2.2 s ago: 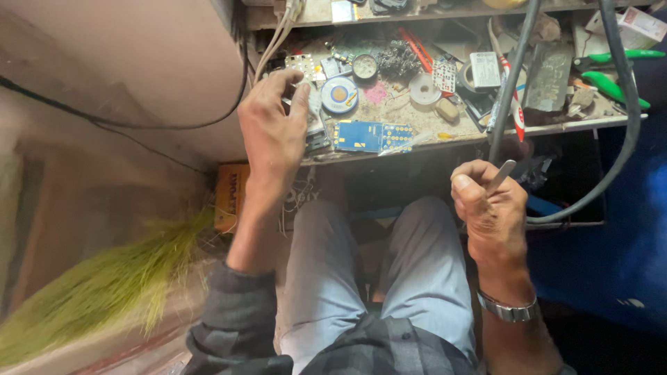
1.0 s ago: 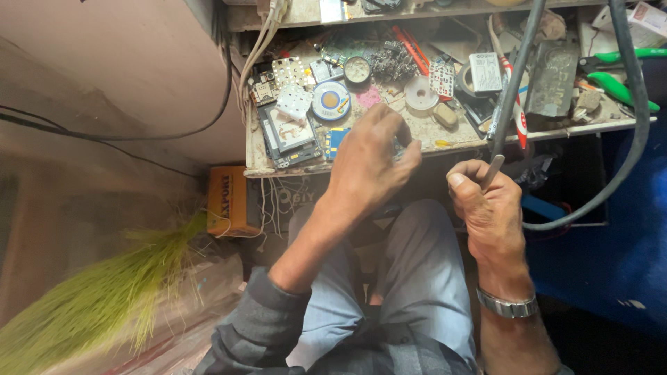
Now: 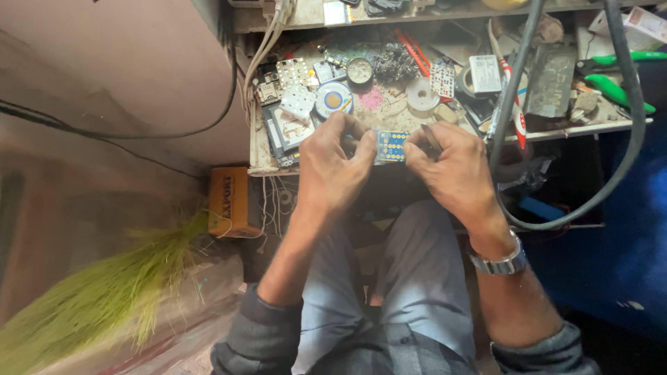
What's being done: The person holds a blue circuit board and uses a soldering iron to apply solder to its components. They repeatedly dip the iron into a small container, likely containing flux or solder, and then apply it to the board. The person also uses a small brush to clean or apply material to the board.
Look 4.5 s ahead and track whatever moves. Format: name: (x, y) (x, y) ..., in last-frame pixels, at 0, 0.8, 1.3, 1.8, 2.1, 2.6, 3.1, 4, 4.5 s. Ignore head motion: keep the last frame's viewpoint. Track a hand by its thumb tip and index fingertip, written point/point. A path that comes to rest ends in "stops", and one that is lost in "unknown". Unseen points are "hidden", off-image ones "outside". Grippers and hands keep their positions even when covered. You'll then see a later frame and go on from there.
metal tweezers: (435, 143) (431, 130) (474, 133) (459, 135) (454, 142) (447, 143) (446, 143) (443, 141) (440, 141)
blue circuit board: (381, 146) (365, 146) stops
clear plastic film: (387, 149) (367, 148) stops
left hand: (372, 133)/(361, 136) (361, 138)/(349, 143) (360, 139)/(346, 146) (358, 137)/(346, 147) stops
right hand: (407, 148)/(414, 142) (402, 146)/(406, 140) (496, 107)/(450, 114) (447, 137)/(451, 126) (435, 140)/(441, 134) (427, 144)/(431, 136) (424, 142)/(427, 135) stops

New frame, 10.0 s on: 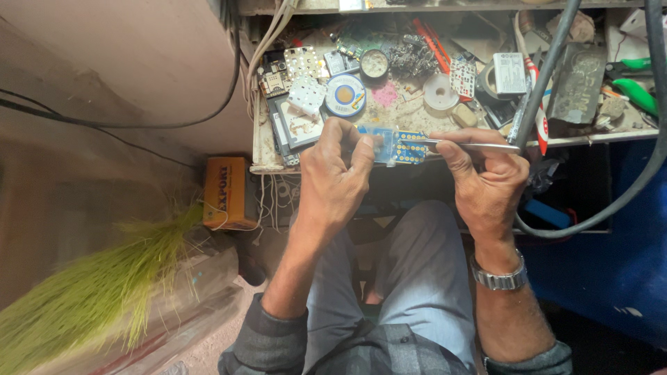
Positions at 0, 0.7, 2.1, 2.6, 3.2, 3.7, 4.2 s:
metal tweezers: (461, 144) (460, 143) (507, 164) (546, 193) (553, 197) (550, 202) (474, 192)
white keypad dome sheet: (306, 94) (306, 94) (306, 94) (306, 94) (306, 94) (314, 98) (374, 156)
clear plastic film: (384, 148) (384, 148) (399, 149) (418, 157) (432, 162) stops
left hand: (372, 135)/(357, 145) (371, 135)/(360, 144) (409, 142)/(384, 129) (434, 159)/(402, 156) (406, 160)/(374, 127) (326, 101)/(296, 95) (378, 172)/(378, 167)
right hand: (437, 144)/(441, 134) (438, 143)/(440, 134) (494, 156)/(495, 156) (537, 182)/(530, 185) (547, 188)/(540, 187) (562, 189)/(538, 193) (445, 192)/(436, 179)

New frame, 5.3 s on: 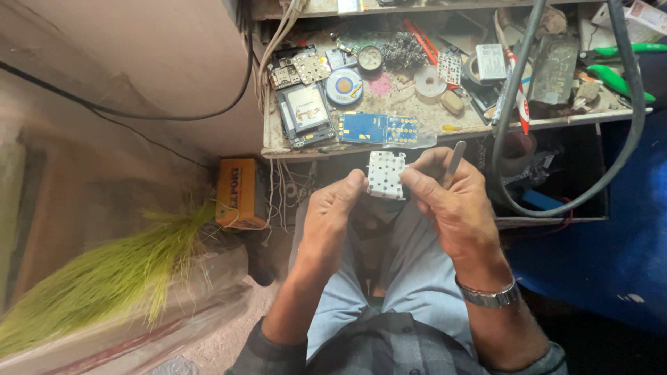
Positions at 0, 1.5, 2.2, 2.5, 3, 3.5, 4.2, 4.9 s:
metal tweezers: (451, 169) (438, 199) (460, 176) (486, 173) (508, 175) (506, 175) (441, 136) (453, 137)
white keypad dome sheet: (386, 175) (386, 186) (392, 177) (339, 80) (323, 66) (316, 73) stops
clear plastic film: (414, 141) (414, 141) (414, 141) (414, 141) (414, 141) (407, 137) (398, 132) (406, 132)
left hand: (360, 180)/(383, 190) (385, 208)/(384, 195) (381, 191)/(381, 179) (334, 90)/(320, 71) (342, 80)/(334, 74) (434, 149)/(426, 148) (387, 122)/(382, 123) (398, 124)/(389, 120)
right hand: (407, 176)/(414, 171) (401, 195)/(399, 196) (424, 184)/(416, 186) (449, 177)/(442, 178) (479, 165)/(469, 173) (479, 164)/(470, 169) (412, 138)/(418, 137) (421, 138)/(424, 137)

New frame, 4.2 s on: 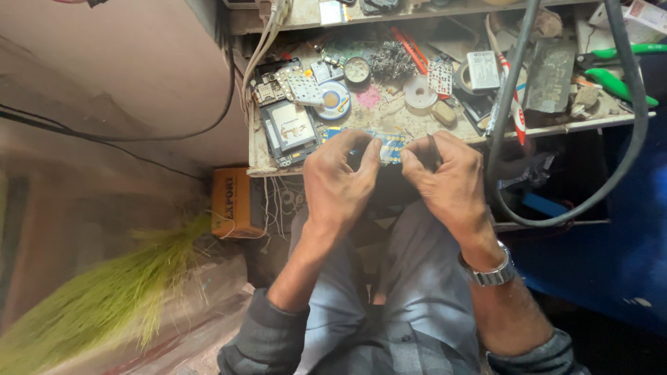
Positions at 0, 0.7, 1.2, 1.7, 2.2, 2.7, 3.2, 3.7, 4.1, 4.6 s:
metal tweezers: (435, 151) (447, 152) (427, 146) (418, 133) (423, 124) (424, 136) (398, 135) (406, 145) (470, 132) (452, 132)
blue circuit board: (379, 147) (370, 149) (383, 145) (372, 142) (368, 141) stops
clear plastic film: (389, 151) (398, 150) (390, 146) (379, 143) (372, 142) (367, 141) stops
left hand: (378, 141)/(372, 141) (389, 142)/(379, 138) (377, 134)/(366, 134) (359, 128)/(353, 134) (354, 128)/(347, 134) (352, 126)/(344, 134) (349, 129)/(343, 136) stops
right hand: (405, 154)/(411, 152) (414, 154)/(417, 152) (400, 150)/(410, 142) (395, 143)/(402, 132) (397, 142)/(400, 130) (395, 139)/(397, 128) (388, 143)/(398, 134) (393, 150)/(394, 141) (478, 94)/(440, 106) (462, 125)/(450, 122)

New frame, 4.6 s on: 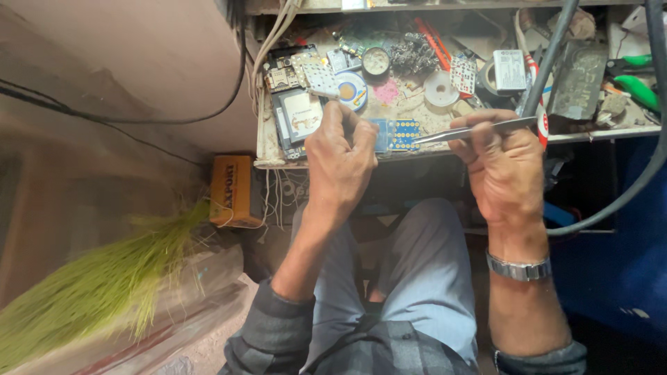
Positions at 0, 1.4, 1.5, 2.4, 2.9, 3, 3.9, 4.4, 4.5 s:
metal tweezers: (474, 131) (462, 141) (462, 141) (478, 172) (413, 173) (409, 166) (424, 160) (408, 159) (406, 156)
right hand: (486, 125)/(472, 120) (444, 143)/(450, 134) (443, 142)/(449, 132) (448, 166)/(440, 157) (401, 166)/(403, 152) (403, 166)/(404, 152) (407, 157)/(413, 149) (403, 164)/(405, 151) (402, 164)/(406, 148)

